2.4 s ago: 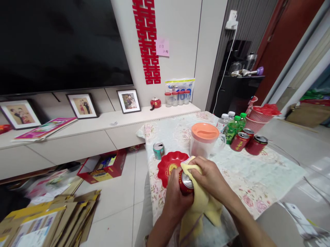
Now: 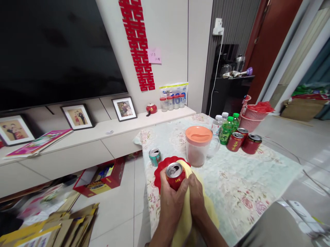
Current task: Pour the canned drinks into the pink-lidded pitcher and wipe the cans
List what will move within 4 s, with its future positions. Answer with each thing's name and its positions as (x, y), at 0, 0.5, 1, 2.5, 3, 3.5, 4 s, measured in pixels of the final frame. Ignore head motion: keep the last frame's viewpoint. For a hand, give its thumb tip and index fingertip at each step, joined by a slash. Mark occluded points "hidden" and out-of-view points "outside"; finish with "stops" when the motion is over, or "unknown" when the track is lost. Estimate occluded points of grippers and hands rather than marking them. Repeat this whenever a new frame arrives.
red drink can: (175, 176) (180, 179) (180, 181) (183, 190) (179, 187) (183, 185) (183, 187)
yellow cloth: (187, 206) (190, 206) (193, 207) (194, 204) (196, 212) (196, 209) (195, 206)
left hand: (187, 176)/(173, 166) (190, 181)/(176, 167) (191, 181)/(173, 168) (192, 191)/(178, 174) (186, 191)/(172, 175) (184, 187)/(174, 174) (190, 193)/(175, 175)

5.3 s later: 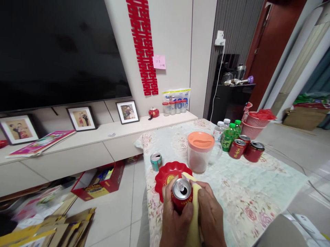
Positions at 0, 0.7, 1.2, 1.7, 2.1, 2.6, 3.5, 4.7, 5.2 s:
yellow cloth: (194, 213) (194, 216) (194, 219) (200, 218) (201, 220) (192, 214) (195, 218) (192, 219) (195, 214)
left hand: (187, 202)/(176, 180) (185, 195)/(172, 178) (187, 191)/(172, 178) (196, 209)/(180, 182) (191, 204)/(177, 183) (185, 198)/(172, 180) (181, 194)/(171, 177) (182, 195)/(171, 180) (186, 203)/(176, 183)

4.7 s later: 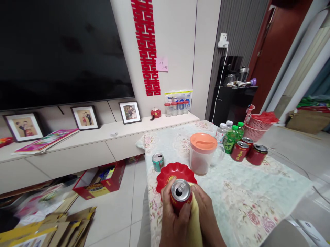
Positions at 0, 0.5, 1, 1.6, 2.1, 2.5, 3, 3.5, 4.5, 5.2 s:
yellow cloth: (194, 221) (198, 215) (201, 223) (196, 221) (198, 220) (198, 224) (195, 221) (189, 218) (193, 218) (192, 219)
left hand: (185, 197)/(173, 180) (188, 205)/(178, 184) (187, 205)/(176, 184) (185, 200)/(175, 182) (189, 208)/(178, 184) (186, 210)/(177, 183) (185, 203)/(173, 182) (180, 201)/(170, 184) (182, 205)/(177, 184) (185, 198)/(168, 182)
right hand: (191, 184)/(186, 195) (203, 190)/(194, 181) (192, 185)/(188, 194) (198, 188)/(191, 189) (198, 191)/(192, 184) (189, 188)/(184, 189) (195, 196)/(189, 189) (194, 202)/(191, 186) (198, 195)/(193, 183) (189, 190)/(182, 189)

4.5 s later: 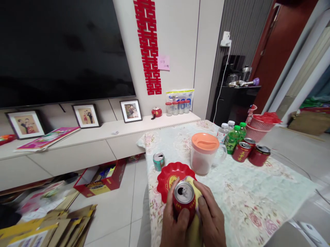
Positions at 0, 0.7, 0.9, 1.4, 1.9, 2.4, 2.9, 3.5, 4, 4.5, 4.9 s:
red drink can: (184, 199) (178, 196) (176, 193) (187, 202) (178, 198) (177, 196) (180, 196) (186, 195) (183, 198) (189, 204) (180, 197)
yellow cloth: (195, 220) (193, 220) (191, 219) (201, 221) (194, 223) (191, 219) (194, 219) (197, 218) (198, 217) (203, 220) (194, 221)
left hand: (183, 206)/(178, 184) (186, 199)/(169, 182) (185, 195)/(167, 180) (194, 218)/(183, 185) (184, 204)/(169, 182) (185, 201)/(168, 181) (187, 201)/(169, 181) (185, 201)/(174, 186) (193, 204)/(172, 184) (196, 220)/(182, 187) (189, 202)/(171, 183)
right hand: (200, 196)/(194, 183) (190, 190)/(183, 190) (191, 194)/(186, 189) (200, 190)/(194, 186) (190, 189)/(182, 189) (195, 200)/(190, 187) unknown

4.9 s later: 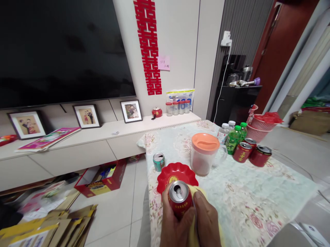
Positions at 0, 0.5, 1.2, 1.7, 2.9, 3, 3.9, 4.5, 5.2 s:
red drink can: (180, 198) (186, 202) (177, 196) (185, 200) (183, 199) (185, 201) (182, 200) (186, 205) (181, 199)
left hand: (189, 203)/(171, 184) (196, 213)/(177, 187) (184, 201)/(167, 187) (191, 212)/(174, 187) (188, 208)/(175, 186) (190, 212)/(178, 187) (185, 208)/(176, 188) (194, 218)/(178, 189) (192, 204)/(175, 185)
right hand: (196, 192)/(186, 194) (197, 190)/(187, 190) (192, 192)/(190, 207) (203, 196)/(193, 185) (203, 195)/(192, 187) (203, 194)/(193, 186) (202, 195)/(191, 188) (195, 187)/(191, 201) (197, 195)/(187, 191)

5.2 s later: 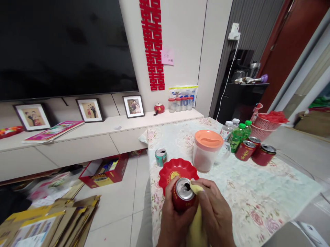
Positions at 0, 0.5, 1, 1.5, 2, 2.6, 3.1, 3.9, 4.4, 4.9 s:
red drink can: (184, 194) (184, 197) (188, 200) (187, 199) (182, 195) (187, 199) (176, 190) (182, 201) (185, 197) (178, 190)
yellow cloth: (196, 220) (196, 225) (205, 227) (207, 230) (206, 226) (202, 223) (191, 217) (199, 219) (200, 213) (201, 207)
left hand: (194, 199)/(177, 180) (194, 200)/(178, 182) (198, 206)/(184, 185) (196, 204)/(181, 185) (193, 201)/(175, 182) (197, 211)/(180, 184) (184, 195)/(167, 178) (194, 204)/(177, 186) (198, 204)/(179, 182) (192, 193)/(174, 183)
right hand: (200, 191)/(190, 186) (195, 193)/(190, 191) (198, 185)/(195, 189) (194, 183)/(193, 192) (196, 190)/(193, 197) (195, 178)/(191, 179) (192, 196)/(187, 188) (195, 186)/(186, 187) unknown

